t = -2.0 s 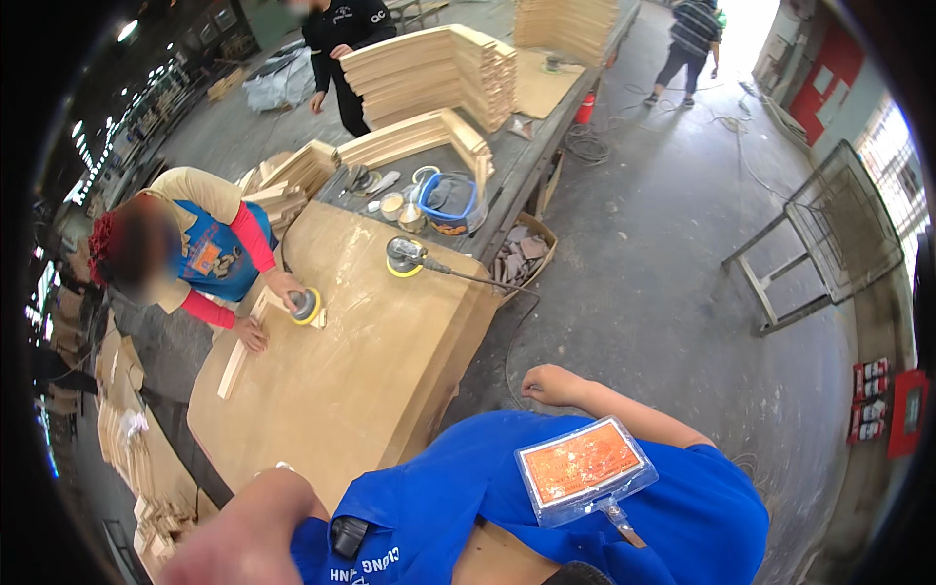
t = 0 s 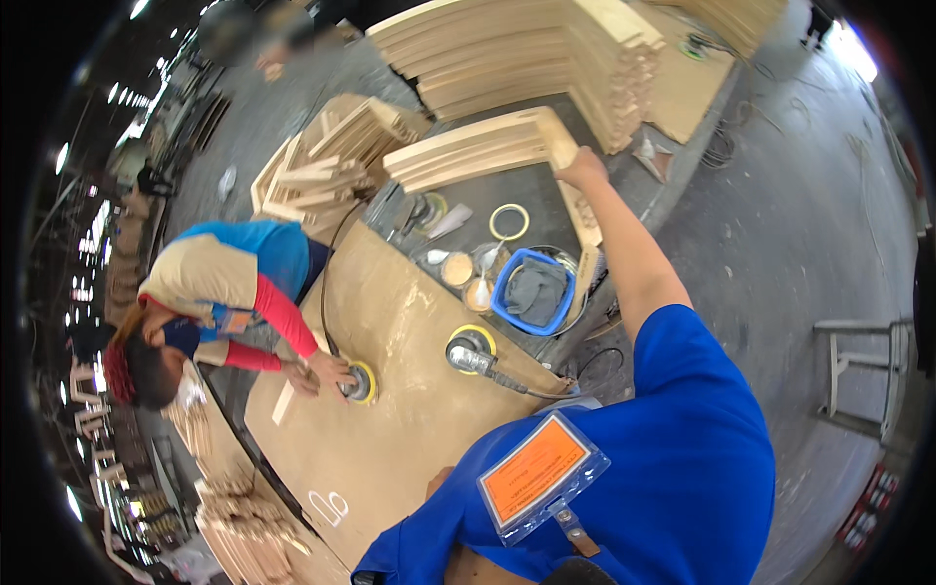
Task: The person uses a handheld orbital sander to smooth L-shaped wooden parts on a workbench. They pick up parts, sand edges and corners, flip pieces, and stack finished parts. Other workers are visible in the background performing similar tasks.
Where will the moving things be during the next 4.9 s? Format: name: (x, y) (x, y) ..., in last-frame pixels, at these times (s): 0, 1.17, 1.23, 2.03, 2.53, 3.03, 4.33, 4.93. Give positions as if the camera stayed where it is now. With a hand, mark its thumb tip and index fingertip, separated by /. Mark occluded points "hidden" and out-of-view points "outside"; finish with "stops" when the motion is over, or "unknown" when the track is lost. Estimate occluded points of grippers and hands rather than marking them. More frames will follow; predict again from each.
L-shaped wooden part: (526, 117) (379, 470) (384, 466) (410, 438) (410, 441) stops
orbital sander with yellow pad: (469, 351) (469, 351) (469, 351) (468, 355) (441, 432) (430, 430) (458, 427) (417, 416)
left hand: (462, 475)/(458, 468) (411, 515)/(395, 501) (417, 516)/(402, 504) (439, 503)/(419, 497) (442, 499)/(423, 493) (448, 511)/(427, 504) stops
right hand: (556, 179)/(582, 156) (492, 478)/(477, 442) (483, 464)/(469, 428) (485, 353)/(465, 325) (464, 430)/(435, 418) (449, 425)/(420, 408) (476, 423)/(451, 398) (430, 411)/(409, 387)

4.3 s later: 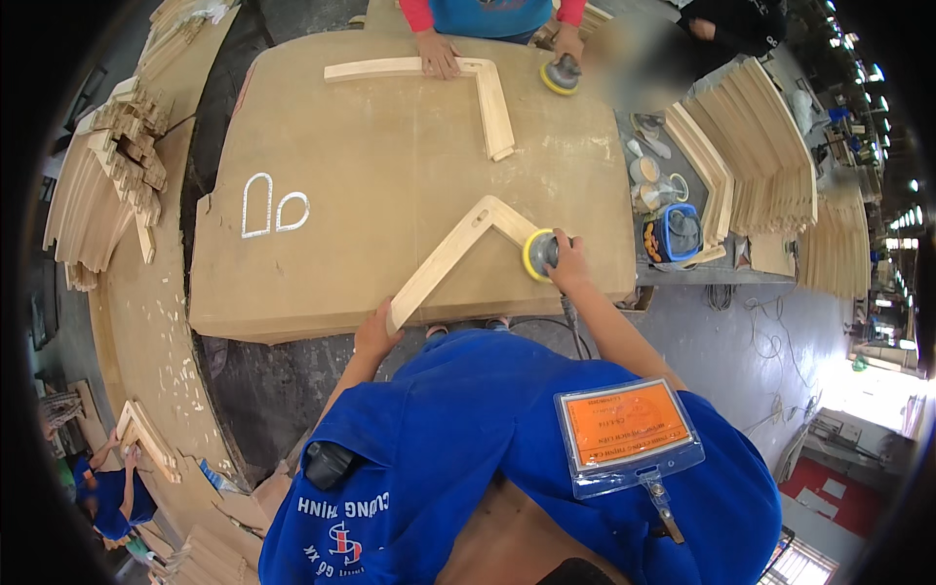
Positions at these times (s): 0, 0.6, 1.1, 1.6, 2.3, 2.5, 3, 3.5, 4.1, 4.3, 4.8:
L-shaped wooden part: (471, 227) (474, 223) (473, 220) (472, 222) (468, 225) (460, 236) (453, 242) (472, 220) (480, 205) stops
orbital sander with yellow pad: (546, 254) (521, 211) (539, 223) (526, 232) (503, 217) (487, 204) (477, 211) (543, 238) (561, 251) (529, 218) (411, 244)
left hand: (400, 334)/(388, 298) (401, 335)/(389, 298) (401, 332)/(390, 296) (401, 333)/(390, 297) (400, 330)/(388, 298) (399, 331)/(390, 298) (398, 331)/(387, 298) (398, 331)/(387, 295) (388, 296)/(382, 267) (388, 289)/(376, 266) (334, 318)/(327, 310)
right hand: (547, 267)/(556, 230) (521, 220)/(531, 186) (535, 233)/(548, 200) (526, 241)/(528, 207) (505, 224)/(501, 194) (488, 211)/(480, 183) (475, 212)/(466, 187) (546, 244)/(545, 216) (561, 264)/(574, 230) (533, 228)/(538, 192) (430, 245)/(406, 222)

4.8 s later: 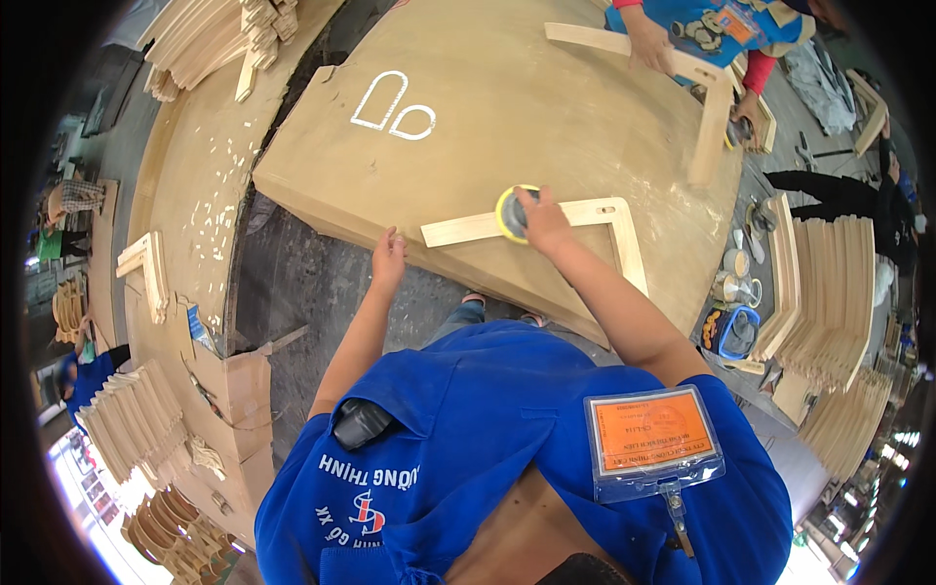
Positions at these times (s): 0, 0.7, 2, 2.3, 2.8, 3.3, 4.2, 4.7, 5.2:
L-shaped wooden part: (589, 212) (589, 212) (637, 246) (632, 234) (642, 236) (656, 246) (696, 274) (578, 287) (554, 273)
orbital sander with yellow pad: (519, 214) (478, 212) (658, 313) (617, 262) (617, 255) (659, 304) (660, 325) (617, 300) (645, 266)
left hand: (400, 240)/(396, 229) (400, 249)/(391, 227) (639, 194)/(629, 151) (661, 178)/(648, 142) (670, 172)/(661, 136) (668, 180)/(661, 142) (684, 197)/(695, 156) (516, 83)/(502, 78) (458, 194)/(446, 177)
right hand: (529, 223)/(518, 190) (479, 223)/(466, 197) (646, 328)/(671, 302) (611, 279)/(619, 242) (611, 267)/(617, 232) (655, 315)/(674, 290) (655, 339)/(680, 313) (613, 320)/(630, 289) (650, 275)/(660, 249)

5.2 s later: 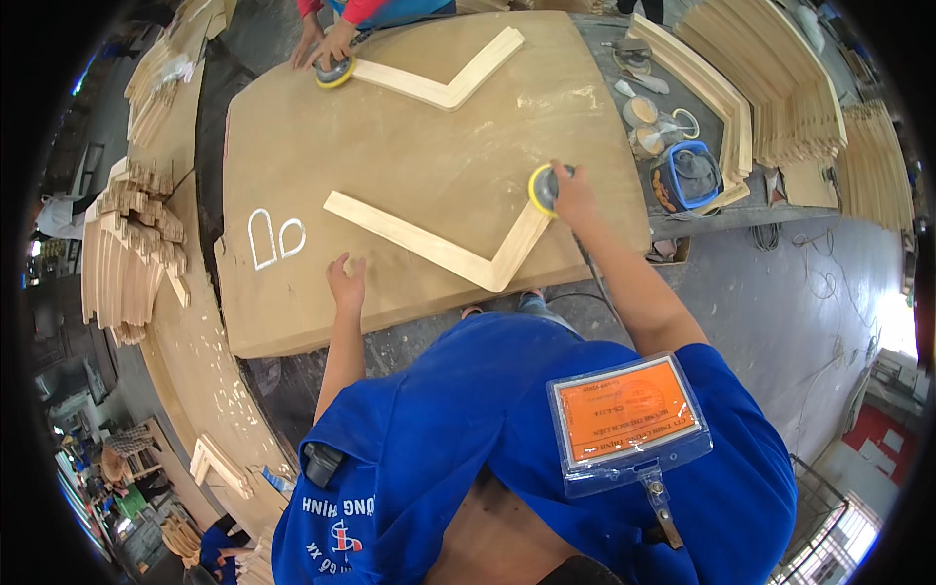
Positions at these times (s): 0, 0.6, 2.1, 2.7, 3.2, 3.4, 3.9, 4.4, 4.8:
orbital sander with yellow pad: (551, 189) (531, 203) (464, 272) (345, 214) (392, 236) (445, 259) (539, 206) (608, 182) (618, 187)
left hand: (361, 260)/(346, 253) (411, 291)/(399, 269) (416, 281)/(419, 250) (403, 372)/(397, 352) (395, 348)/(392, 330) (400, 328)/(398, 311) (422, 306)/(423, 301) (442, 310)/(441, 307) (459, 274)/(469, 278)
right hand: (563, 192)/(552, 163) (544, 212)/(535, 179) (495, 275)/(463, 261) (367, 204)/(343, 191) (418, 235)/(390, 220) (470, 265)/(438, 250) (550, 216)/(536, 184) (606, 187)/(616, 156) (569, 198)/(571, 167)

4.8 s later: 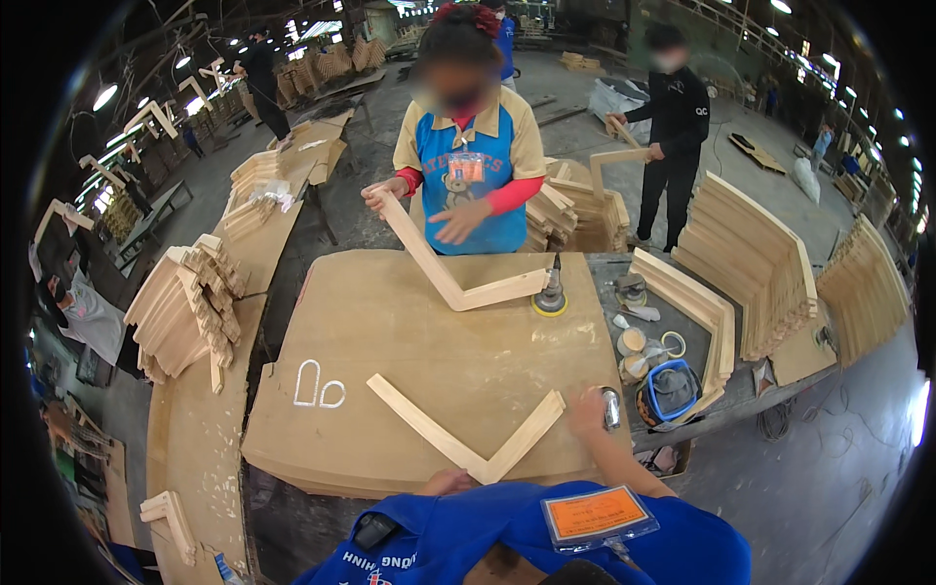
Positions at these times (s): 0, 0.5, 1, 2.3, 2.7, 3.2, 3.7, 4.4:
L-shaped wooden part: (469, 461) (473, 461) (409, 443) (326, 394) stops
L-shaped wooden part: (718, 297) (718, 297) (718, 297) (718, 297) (718, 297) (718, 297) (720, 305) (741, 286)
left hand: (462, 470)/(470, 475) (458, 459)/(476, 467) (387, 420)/(409, 420) (342, 417)/(327, 397) (376, 432)/(358, 416) (388, 453)/(370, 439) (395, 470)/(379, 459) (405, 442)/(397, 427)
right hand: (565, 418)/(570, 391) (507, 470)/(493, 454) (443, 461)/(436, 428) (505, 487)/(509, 479) (714, 372)/(717, 362) (709, 357)/(727, 358) (709, 348)/(715, 352) (736, 355)/(730, 356)

